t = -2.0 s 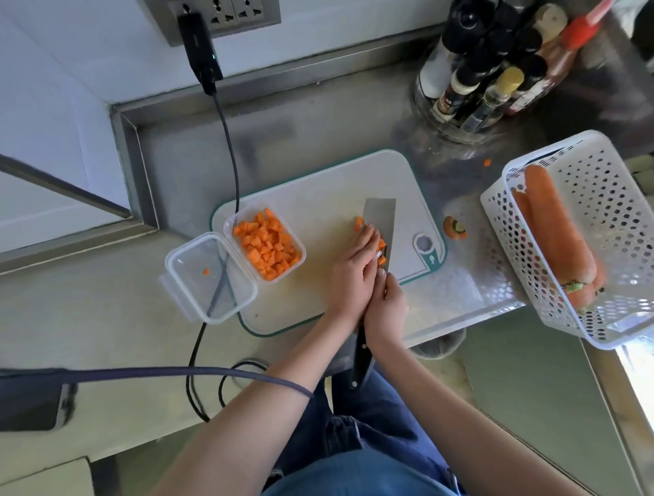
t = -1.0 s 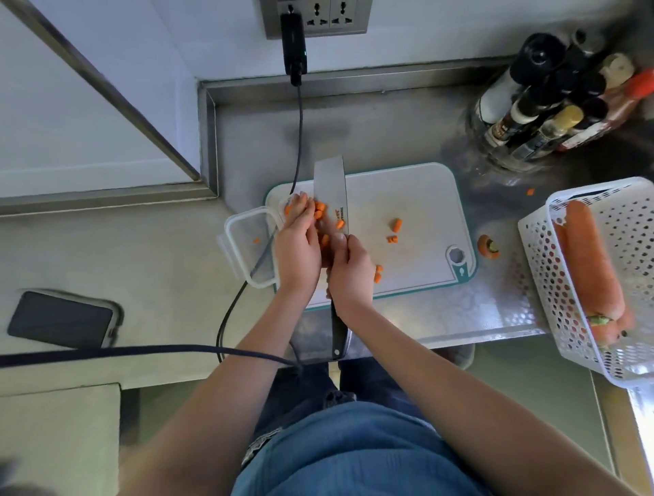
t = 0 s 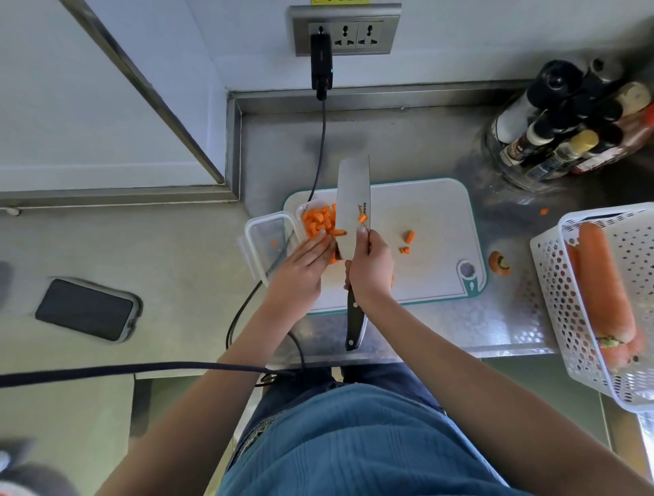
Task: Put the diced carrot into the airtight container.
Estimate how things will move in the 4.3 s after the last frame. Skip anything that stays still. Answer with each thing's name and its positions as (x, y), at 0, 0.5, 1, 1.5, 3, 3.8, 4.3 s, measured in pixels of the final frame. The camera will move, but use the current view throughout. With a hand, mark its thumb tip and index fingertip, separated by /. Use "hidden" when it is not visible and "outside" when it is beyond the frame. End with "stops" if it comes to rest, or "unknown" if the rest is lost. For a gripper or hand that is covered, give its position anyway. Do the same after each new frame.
cleaver with black handle: (355, 233) (359, 230) (423, 216) (430, 250) (362, 237) (357, 228) (360, 226)
left hand: (316, 263)/(332, 246) (322, 242)/(345, 223) (347, 267)/(361, 244) (387, 282)/(379, 278) (366, 221)/(355, 189) (331, 250)/(327, 226) (326, 245)/(335, 225)
right hand: (364, 227)/(353, 249) (368, 224)/(357, 245) (433, 208)/(424, 233) (438, 247)/(435, 263) (365, 247)/(354, 254) (366, 219)/(351, 227) (369, 218)/(357, 238)

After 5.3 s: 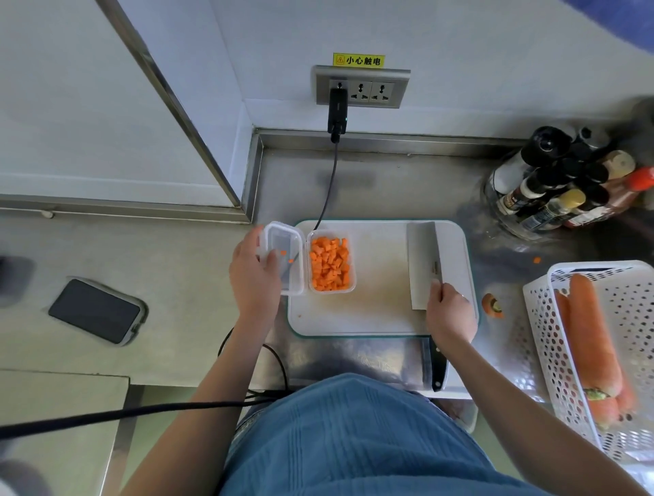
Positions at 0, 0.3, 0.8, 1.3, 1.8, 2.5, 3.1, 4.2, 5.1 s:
clear plastic container with hinged lid: (329, 262) (327, 265) (326, 264) (330, 260) (334, 265) (338, 268) (338, 271) (366, 248) (366, 228)
diced carrot pieces: (330, 263) (327, 266) (327, 269) (330, 263) (335, 269) (338, 268) (339, 271) (366, 257) (366, 239)
left hand: (270, 251)/(259, 227) (307, 230)/(311, 213) (306, 250)/(309, 225) (301, 239)/(305, 240) (300, 257)/(324, 239) (330, 285)/(320, 243) (333, 286)/(327, 244) (373, 255)/(373, 228) (379, 253)/(343, 209)
right hand: (440, 279)/(435, 303) (426, 275)/(438, 298) (352, 255)/(332, 246) (355, 277)/(322, 255) (364, 220)/(352, 211) (352, 278)/(357, 227) (354, 297)/(342, 242) (369, 269)/(375, 221) (406, 195)/(392, 180)

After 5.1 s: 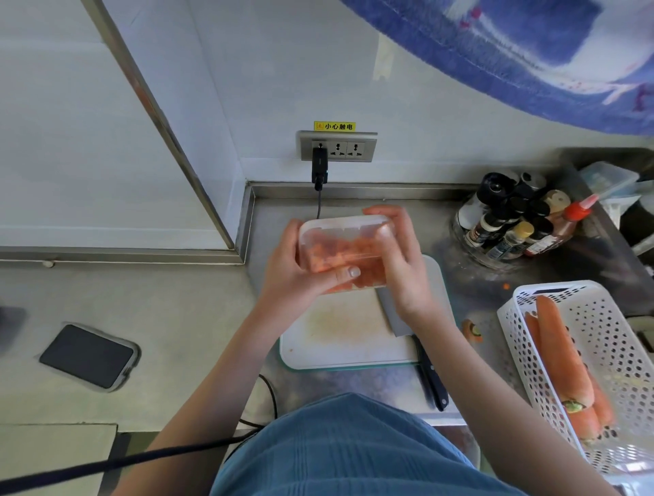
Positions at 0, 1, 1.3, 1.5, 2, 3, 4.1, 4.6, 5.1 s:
cleaver with black handle: (405, 323) (405, 323) (405, 323) (405, 323) (405, 323) (405, 323) (396, 333) (410, 332) (453, 338)
clear plastic container with hinged lid: (345, 253) (344, 263) (343, 255) (351, 261) (336, 284) (351, 229) stops
diced carrot pieces: (345, 261) (345, 271) (343, 250) (349, 261) (336, 287) (351, 231) stops
left hand: (358, 274)/(326, 239) (343, 248)/(328, 242) (352, 288)/(330, 222) (347, 305)/(324, 206) (339, 320)/(319, 261) (324, 251)/(319, 229) (310, 322)/(298, 301) (311, 320)/(299, 301) (304, 327)/(295, 305)
right hand: (374, 224)/(364, 214) (363, 233)/(364, 219) (347, 274)/(366, 229) (360, 270)/(376, 216) (358, 266)/(352, 263) (390, 236)/(393, 227) (400, 352)/(411, 357) (414, 355)/(417, 357) (449, 358)/(451, 361)

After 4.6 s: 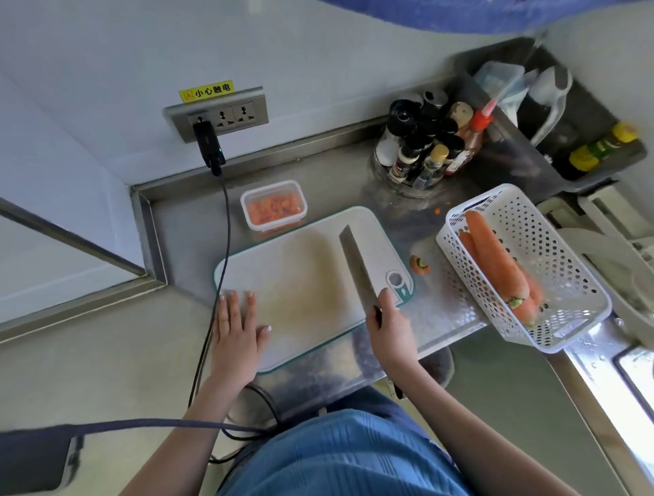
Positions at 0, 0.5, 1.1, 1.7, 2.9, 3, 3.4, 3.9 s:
cleaver with black handle: (366, 291) (405, 283) (412, 298) (408, 324) (377, 311) (366, 299) (361, 288) (366, 283)
carrot top with green stem: (419, 265) (419, 265) (433, 281) (448, 298) hidden hidden hidden hidden
left hand: (265, 317)/(246, 299) (260, 326)/(244, 305) (254, 336)/(237, 312) (259, 336)/(241, 311) (243, 322)/(225, 299) (237, 322)/(211, 301) (227, 329)/(209, 305) (234, 336)/(216, 310)
right hand: (375, 312)/(379, 313) (407, 302)/(410, 306) (417, 309)/(421, 316) (408, 341)/(416, 350) (381, 330)/(395, 331) (373, 319)/(387, 314) (372, 303)/(376, 295) (378, 280)/(398, 256)

